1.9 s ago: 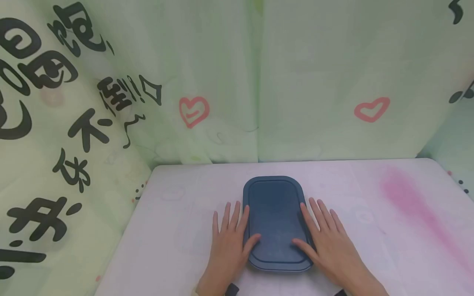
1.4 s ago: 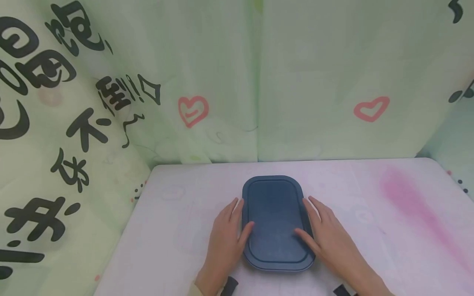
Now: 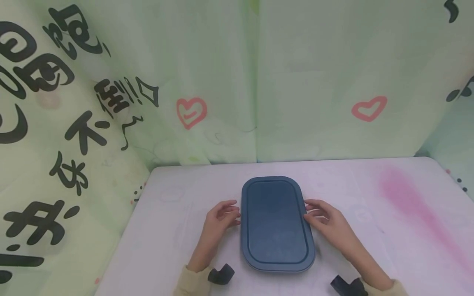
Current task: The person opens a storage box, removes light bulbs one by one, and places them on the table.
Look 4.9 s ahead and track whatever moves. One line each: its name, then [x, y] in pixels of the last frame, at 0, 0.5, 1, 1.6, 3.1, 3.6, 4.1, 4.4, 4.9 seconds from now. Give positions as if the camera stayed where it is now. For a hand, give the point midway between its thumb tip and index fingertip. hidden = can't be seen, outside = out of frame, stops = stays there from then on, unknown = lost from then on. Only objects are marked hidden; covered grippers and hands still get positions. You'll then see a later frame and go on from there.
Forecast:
blue box lid: [276, 223] [275, 222] [276, 222] [276, 223] [275, 220] [275, 218] [269, 217] [263, 219] [251, 219]
left hand: [244, 204] [247, 206] [248, 208] [248, 209] [247, 207] [247, 205] [241, 204] [235, 206] [225, 207]
right hand: [308, 205] [309, 205] [309, 205] [309, 205] [309, 204] [310, 201] [305, 201] [298, 202] [288, 203]

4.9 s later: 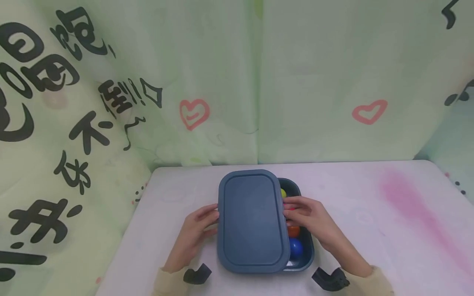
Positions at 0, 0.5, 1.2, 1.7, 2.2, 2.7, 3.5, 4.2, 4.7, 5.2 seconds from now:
blue box lid: [252, 220] [241, 220] [225, 221] [213, 222] [201, 221] [192, 223] [187, 226] stops
left hand: [226, 208] [217, 208] [202, 209] [192, 210] [182, 212] [174, 214] [170, 217] [168, 219] [177, 213] [196, 210]
right hand: [288, 204] [278, 206] [262, 206] [250, 207] [237, 207] [227, 207] [220, 211] [221, 212] [231, 208] [245, 207]

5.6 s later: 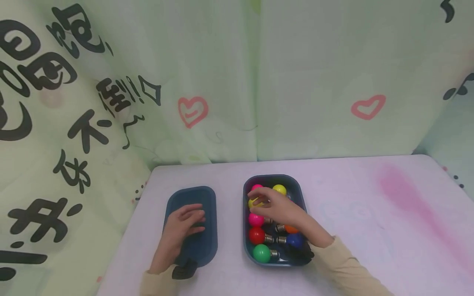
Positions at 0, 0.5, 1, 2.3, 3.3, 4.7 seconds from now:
left hand: [209, 207] [228, 207] [243, 208] [250, 212] stops
right hand: [256, 203] [268, 203] [275, 201] [268, 192] [263, 190] [264, 188]

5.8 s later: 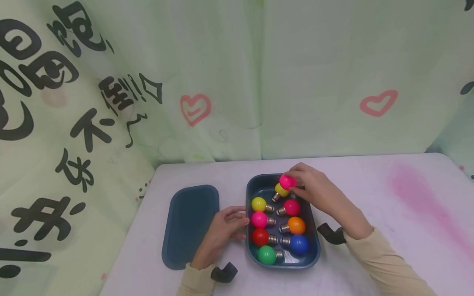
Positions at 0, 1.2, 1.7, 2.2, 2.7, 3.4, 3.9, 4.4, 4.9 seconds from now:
pink light bulb: [289, 182] [313, 179] [314, 183] stops
right hand: [293, 185] [316, 182] [316, 185] [317, 186] [317, 188] [314, 184] [297, 187] [280, 192] [270, 198]

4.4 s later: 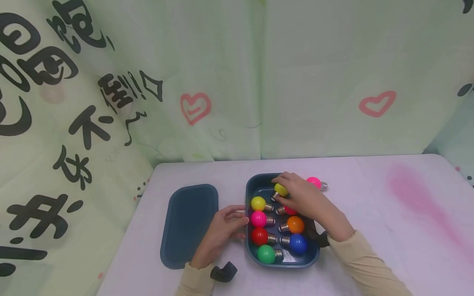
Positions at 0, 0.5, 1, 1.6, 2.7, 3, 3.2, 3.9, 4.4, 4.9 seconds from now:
yellow light bulb: [260, 204] [260, 204] [260, 204] [259, 203] [270, 194] [276, 193] [281, 190] [301, 188] [309, 187] [315, 190]
right hand: [280, 192] [270, 198] [265, 202] [263, 203] [275, 197] [281, 195] [286, 193] [305, 191] [314, 190] [320, 195]

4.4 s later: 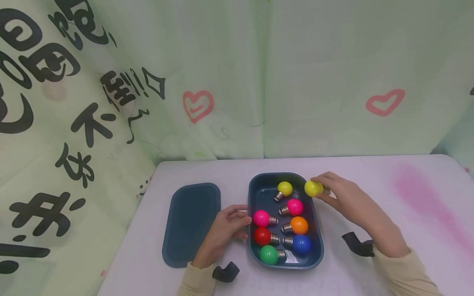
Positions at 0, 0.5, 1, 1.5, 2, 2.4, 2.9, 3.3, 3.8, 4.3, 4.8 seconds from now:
yellow light bulb: [315, 188] [321, 192] [322, 197] [320, 200] [329, 214] stops
right hand: [318, 191] [324, 196] [323, 200] [322, 201] [323, 200] [321, 197] [311, 195] [298, 198] [281, 205] [271, 210] [268, 213]

